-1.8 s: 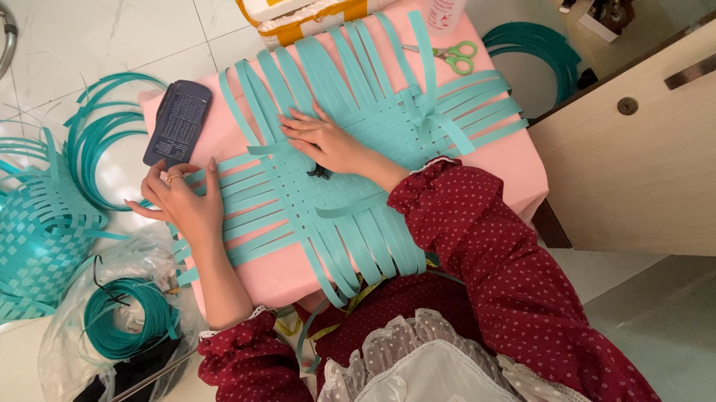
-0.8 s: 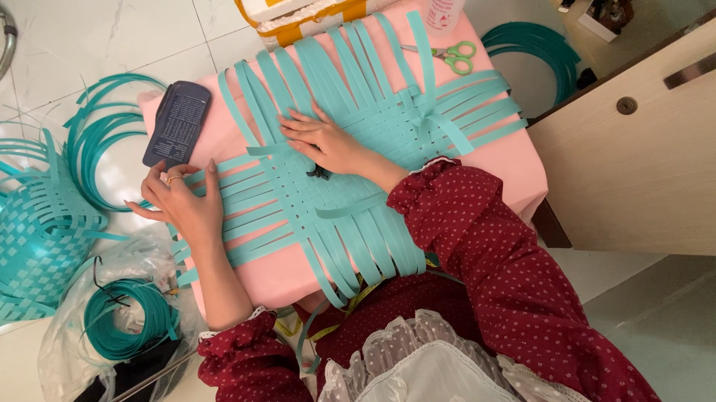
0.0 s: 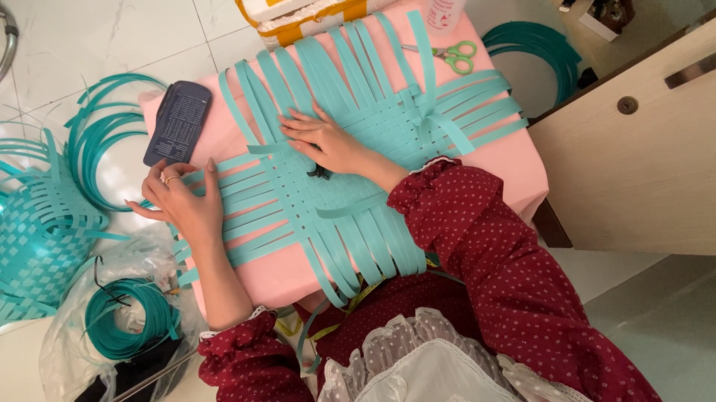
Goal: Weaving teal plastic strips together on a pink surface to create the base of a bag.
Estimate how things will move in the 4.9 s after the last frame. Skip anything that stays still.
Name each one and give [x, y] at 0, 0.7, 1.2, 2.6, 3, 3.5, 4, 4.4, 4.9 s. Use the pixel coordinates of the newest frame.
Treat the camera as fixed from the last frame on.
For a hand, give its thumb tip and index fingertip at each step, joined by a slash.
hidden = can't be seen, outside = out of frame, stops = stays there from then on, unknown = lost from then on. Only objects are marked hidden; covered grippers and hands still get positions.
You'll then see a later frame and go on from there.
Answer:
teal plastic strip: [197, 175] [192, 177] [160, 180] [327, 111] stops
teal plastic strip: hidden [224, 182] [224, 182] [237, 164] [246, 158] [246, 158] [244, 157] [251, 155] [240, 159]
left hand: [208, 161]/[194, 175] [169, 175]/[170, 211] [175, 175]/[132, 170] [251, 148]/[247, 146] [235, 150]/[231, 150] [232, 153]/[227, 151] [228, 155]/[226, 153] [234, 151]/[232, 153] [227, 153]/[222, 154]
right hand: [294, 144]/[279, 130] [293, 143]/[278, 131] [293, 143]/[278, 131] [308, 102]/[309, 134] [307, 102]/[308, 133] [307, 103]/[308, 134] [308, 105]/[306, 132] stops

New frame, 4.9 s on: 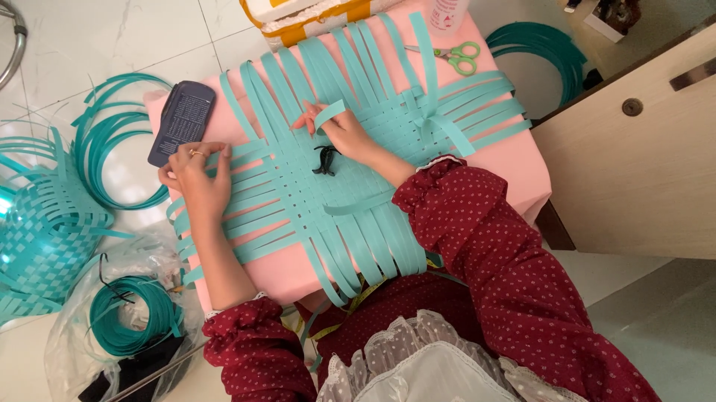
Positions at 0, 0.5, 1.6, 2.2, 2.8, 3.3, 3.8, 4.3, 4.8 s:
teal plastic strip: [329, 112] [328, 113] [285, 140] [285, 135] [289, 135] [288, 140] [291, 136] [328, 120] [341, 114]
teal plastic strip: [242, 157] [246, 157] [231, 161] [237, 157] [238, 156] [245, 153] [238, 149] [256, 147] [253, 144]
left hand: [229, 151]/[224, 152] [232, 154]/[222, 161] [246, 151]/[233, 158] [252, 145]/[238, 156] [255, 144]/[241, 153] [257, 141]/[252, 144] [249, 141]/[241, 127] [248, 144]/[246, 148] [244, 141]/[243, 148]
right hand: [307, 104]/[302, 130] [307, 104]/[303, 131] [267, 123]/[262, 117] [287, 116]/[270, 112] [287, 108]/[273, 97] [290, 124]/[277, 112] [290, 125]/[286, 119] [346, 106]/[323, 116] [367, 98]/[340, 92]

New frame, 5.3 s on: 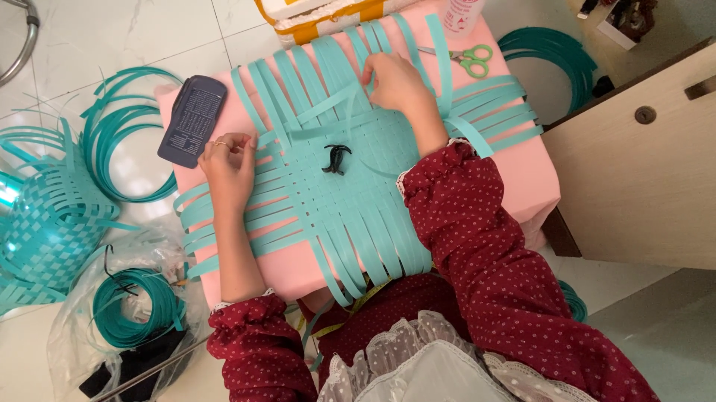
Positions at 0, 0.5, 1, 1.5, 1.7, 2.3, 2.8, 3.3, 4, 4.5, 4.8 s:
teal plastic strip: [348, 115] [344, 112] [347, 120] [329, 127] stops
teal plastic strip: [265, 138] [268, 146] [260, 132] [207, 120] [200, 124] [236, 152] stops
teal plastic strip: hidden hidden hidden [250, 170] [250, 170] [250, 170] [242, 175] [238, 171] [174, 158] [165, 153] [152, 169]
left hand: [254, 138]/[252, 146] [264, 144]/[266, 144] [256, 139]/[253, 133] [222, 141]/[202, 137] [212, 145]/[143, 132] [188, 140]/[165, 131] [248, 180]/[250, 166] [240, 179]/[232, 172] [159, 153]/[94, 163] [179, 157]/[126, 153] [142, 167]/[173, 161]
right hand: [384, 93]/[368, 85] [338, 70]/[362, 86] [322, 100]/[340, 102] [320, 85]/[345, 102] [320, 89]/[342, 103] [319, 91]/[337, 104] [321, 94]/[338, 105] stops

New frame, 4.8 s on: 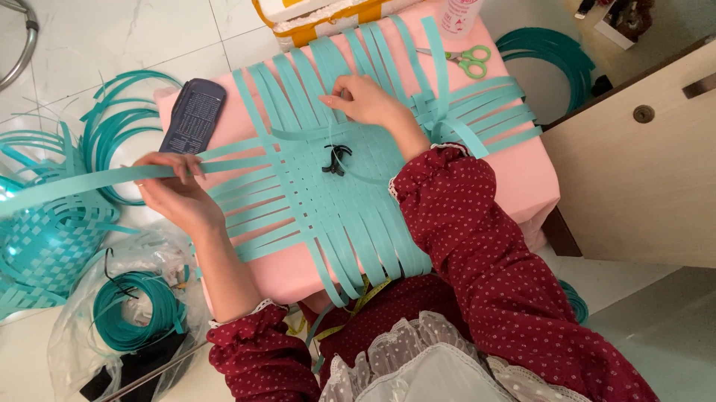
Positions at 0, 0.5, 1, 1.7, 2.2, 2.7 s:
teal plastic strip: [151, 172] [232, 152] [185, 146] [240, 146] [230, 141] [224, 135]
left hand: [141, 170]/[172, 164] [222, 149]/[217, 131] [198, 151]/[219, 163] [221, 148]/[216, 126] [216, 140]/[229, 154] [211, 141]/[223, 158]

